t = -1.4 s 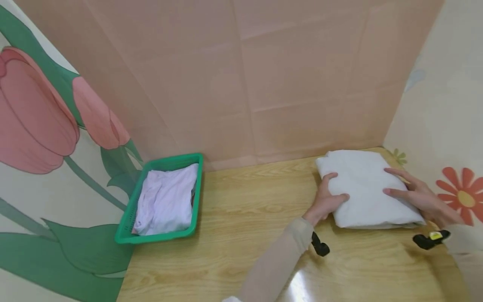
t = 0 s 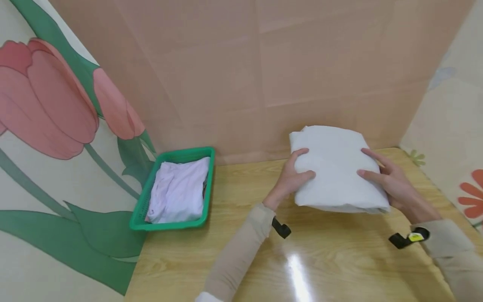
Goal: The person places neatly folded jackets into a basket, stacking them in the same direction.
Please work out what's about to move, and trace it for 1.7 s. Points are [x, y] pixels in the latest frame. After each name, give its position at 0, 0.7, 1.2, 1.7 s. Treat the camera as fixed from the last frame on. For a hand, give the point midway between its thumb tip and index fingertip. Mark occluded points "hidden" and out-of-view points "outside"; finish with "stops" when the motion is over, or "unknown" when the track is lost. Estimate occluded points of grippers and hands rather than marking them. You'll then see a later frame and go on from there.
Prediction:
folded white jacket: [335, 168] [310, 165] [292, 162] [267, 160]
left hand: [322, 161] [295, 158] [276, 155] [251, 151]
right hand: [371, 160] [343, 156] [323, 153] [298, 148]

